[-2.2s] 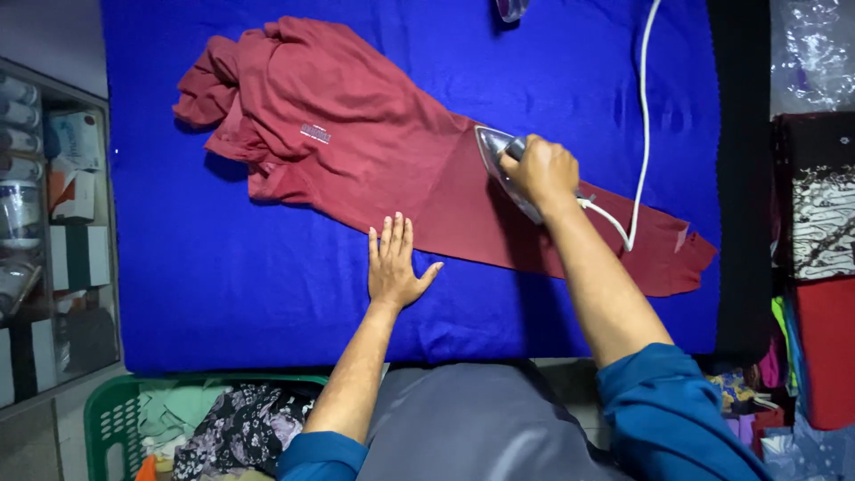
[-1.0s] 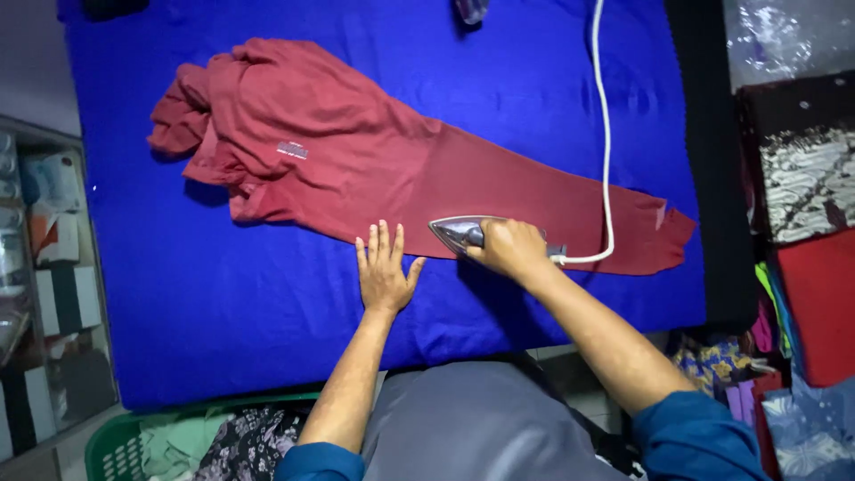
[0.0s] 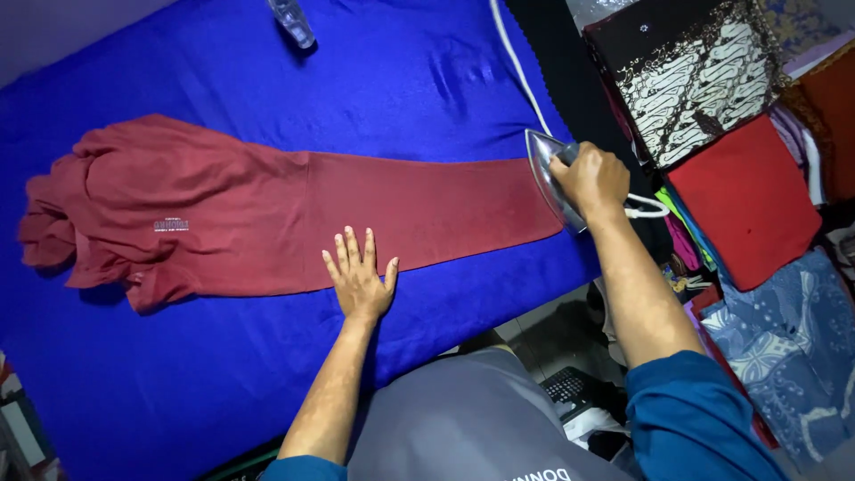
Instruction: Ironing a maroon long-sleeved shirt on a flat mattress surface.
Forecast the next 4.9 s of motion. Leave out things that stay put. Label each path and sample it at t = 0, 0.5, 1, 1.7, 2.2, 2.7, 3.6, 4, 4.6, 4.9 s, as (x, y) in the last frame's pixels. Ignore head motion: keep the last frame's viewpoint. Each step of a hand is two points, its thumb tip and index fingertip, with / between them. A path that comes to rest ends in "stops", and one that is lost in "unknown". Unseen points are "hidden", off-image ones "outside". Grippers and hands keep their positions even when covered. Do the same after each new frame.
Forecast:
clothes iron with white cord: (558, 180) (481, 253) (230, 330) (159, 348) (253, 263) (455, 309) (536, 233) (394, 209) (448, 137) (501, 70)
left hand: (395, 259)/(366, 230) (370, 275)/(334, 247) (305, 293)/(282, 273) (297, 297)/(275, 276) (309, 291)/(282, 272) (394, 267)/(371, 238) (403, 260)/(375, 232) stops
right hand: (550, 160)/(582, 162) (505, 234)/(526, 213) (348, 281)/(365, 259) (349, 291)/(363, 268) (350, 198)/(372, 184) (460, 248)/(485, 239) (531, 203)/(556, 188) (418, 199)/(435, 181) (480, 135)/(509, 118) (518, 65)/(551, 53)

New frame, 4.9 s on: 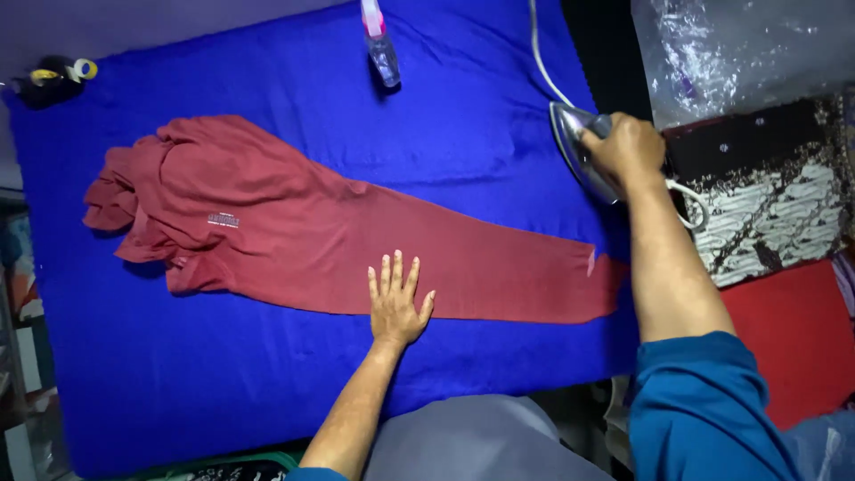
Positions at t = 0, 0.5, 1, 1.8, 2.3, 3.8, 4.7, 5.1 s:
clothes iron with white cord: (585, 151) (560, 108) (540, 54) stops
maroon long-sleeved shirt: (307, 234) (307, 234) (307, 234) (307, 234) (309, 194) (320, 215) (330, 155) (329, 176)
left hand: (432, 292)/(415, 257) (433, 295)/(416, 259) (439, 299)/(424, 263) (358, 239)/(356, 227) (356, 190)/(353, 176) (289, 176)/(276, 160) (262, 219)/(243, 186) (288, 253)/(277, 228)
right hand: (578, 133)/(611, 128) (565, 121)/(581, 117) (516, 203)/(533, 197) (522, 238)/(533, 226) (566, 217)/(580, 203) (573, 205)/(578, 197) (564, 197)/(560, 181) (555, 246)/(556, 231)

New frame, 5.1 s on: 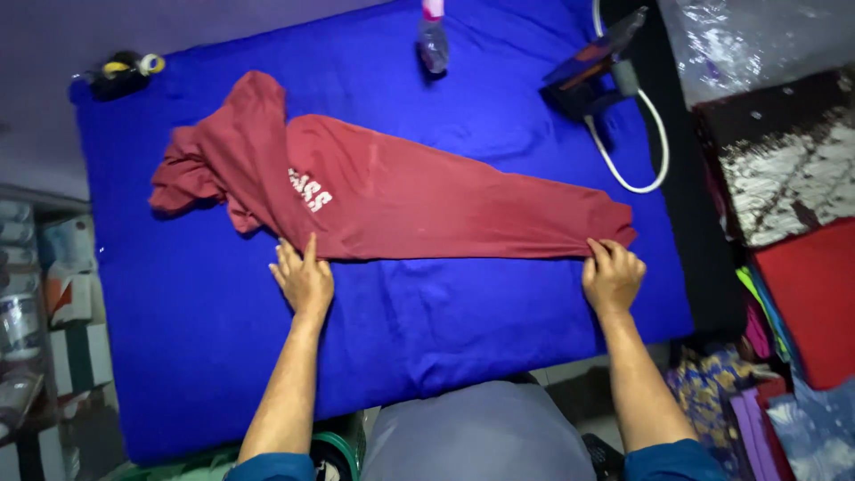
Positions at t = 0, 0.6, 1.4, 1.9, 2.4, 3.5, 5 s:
clothes iron with white cord: (594, 72) (594, 72) (591, 63) (419, 171) (352, 158) (369, 211) (419, 218)
maroon long-sleeved shirt: (361, 187) (340, 184) (327, 199) stops
left hand: (322, 259)/(313, 235) (450, 250)/(442, 219) (462, 265)/(452, 230) (345, 276)/(329, 255) (336, 276)/(325, 258) (340, 271)/(327, 257) (334, 276)/(320, 262)
right hand: (591, 257)/(592, 242) (606, 219)/(627, 213) (599, 91)/(629, 86) (444, 201)/(451, 183) (365, 168)/(382, 157) (398, 237)/(412, 220) (430, 201)/(454, 202)

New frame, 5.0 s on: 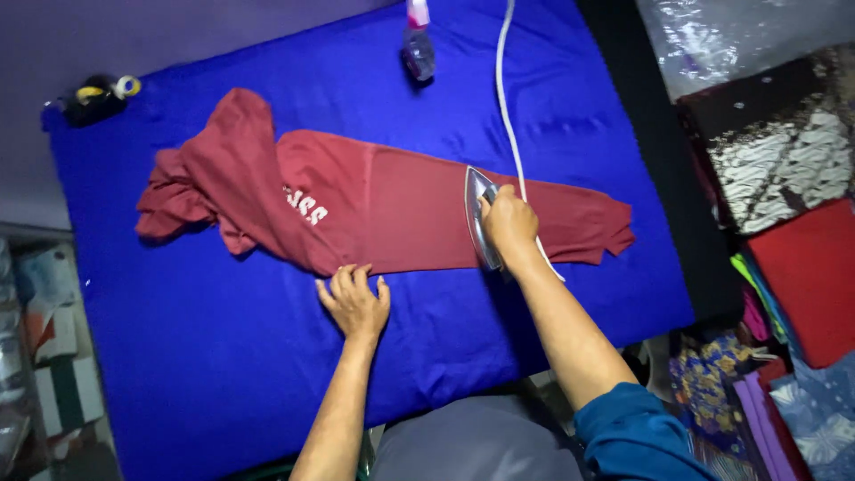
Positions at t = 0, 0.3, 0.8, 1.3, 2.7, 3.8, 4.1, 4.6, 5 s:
clothes iron with white cord: (489, 220) (494, 233) (595, 249) (598, 248) (516, 242) (578, 239) (486, 222) (446, 203) (428, 211)
left hand: (383, 278)/(369, 265) (415, 266)/(390, 239) (416, 267)/(392, 236) (418, 268)/(392, 235) (414, 262)/(391, 233) (417, 267)/(392, 237) (414, 272)/(391, 244) (410, 268)/(382, 242) (410, 269)/(374, 241)
right hand: (480, 200)/(504, 201) (490, 214)/(515, 215) (597, 223)/(625, 231) (598, 223)/(631, 229) (500, 244)/(521, 226) (566, 237)/(589, 226) (474, 228)/(489, 210) (432, 211)/(450, 193) (413, 218)/(428, 199)

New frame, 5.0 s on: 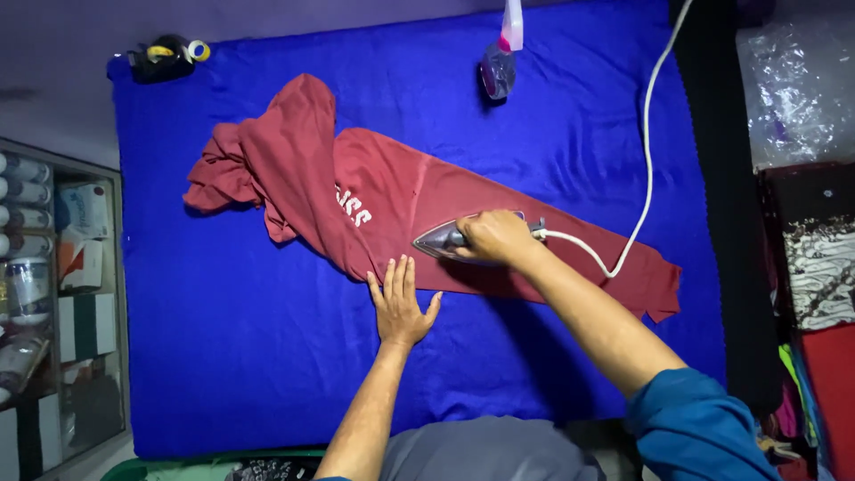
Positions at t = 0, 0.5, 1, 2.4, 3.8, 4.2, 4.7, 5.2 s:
clothes iron with white cord: (470, 240) (472, 233) (493, 237) (635, 307) (650, 304) (648, 311) (652, 313) (664, 325)
left hand: (439, 293)/(409, 259) (441, 298)/(410, 262) (444, 294)/(422, 262) (498, 317)/(488, 280) (597, 346)/(600, 339) (587, 372)/(600, 352) (545, 356)/(544, 326) (544, 354)/(539, 321)
right hand: (454, 246)/(473, 228) (458, 229)/(476, 215) (481, 222)/(502, 218) (628, 316)/(646, 303) (633, 299)/(658, 285) (635, 320)/(648, 302) (635, 324)/(652, 305) (643, 325)/(666, 312)

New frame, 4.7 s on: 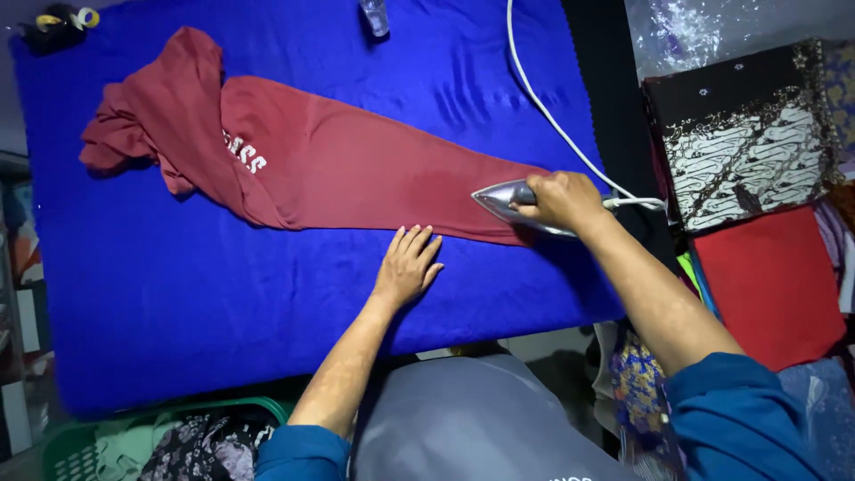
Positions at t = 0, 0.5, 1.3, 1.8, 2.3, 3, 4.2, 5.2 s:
clothes iron with white cord: (532, 206) (542, 215) (502, 232) (512, 213) (507, 167) (589, 200) (392, 145) (539, 216)
left hand: (442, 267)/(438, 238) (440, 265)/(431, 232) (403, 259)/(387, 229) (398, 262)/(376, 231) (396, 260)/(377, 231) (397, 260)/(379, 231) (384, 266)/(364, 238) (397, 263)/(379, 236)
right hand: (517, 219)/(532, 199) (523, 218)/(545, 203) (488, 236)/(507, 218) (496, 215)/(516, 197) (491, 152)/(518, 147) (577, 185)/(610, 182) (378, 138)/(400, 126) (527, 203)/(555, 200)

